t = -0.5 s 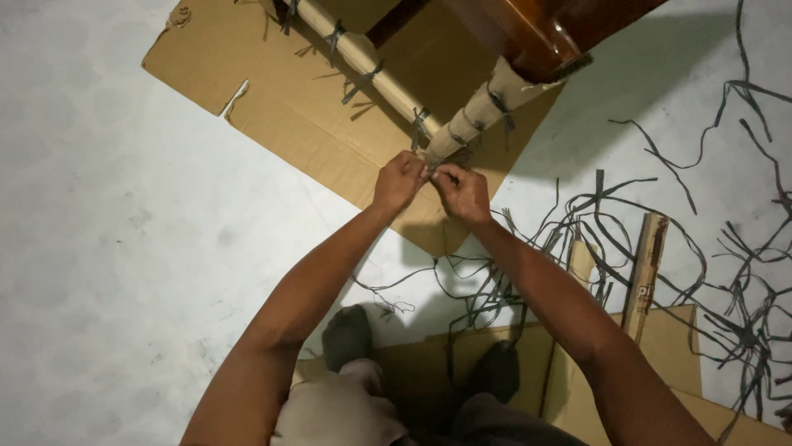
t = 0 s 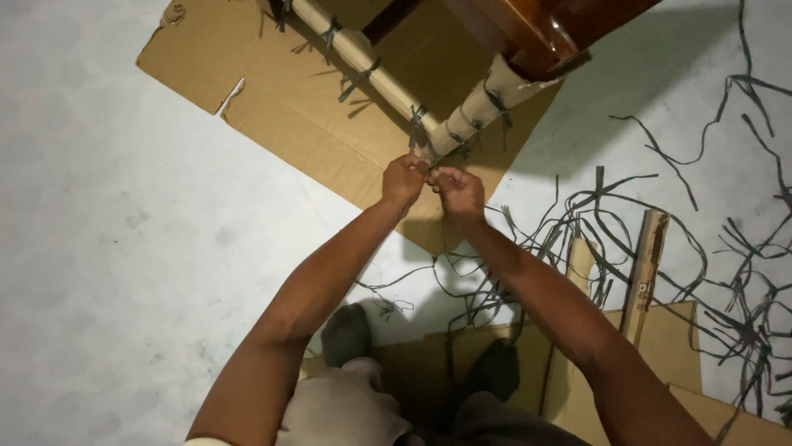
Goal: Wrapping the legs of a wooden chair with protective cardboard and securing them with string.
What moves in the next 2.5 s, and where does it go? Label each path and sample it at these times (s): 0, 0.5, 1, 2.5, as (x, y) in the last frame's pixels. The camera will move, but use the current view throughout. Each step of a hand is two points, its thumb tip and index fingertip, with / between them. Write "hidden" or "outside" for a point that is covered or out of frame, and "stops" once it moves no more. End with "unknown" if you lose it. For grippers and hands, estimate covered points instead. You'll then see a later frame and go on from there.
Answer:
left hand: (427, 167)/(430, 167) (429, 167)/(433, 168) (432, 174)/(430, 167) (407, 157)/(414, 156)
right hand: (432, 171)/(433, 169) (437, 174)/(436, 168) (432, 182)/(429, 174) (452, 188)/(455, 193)

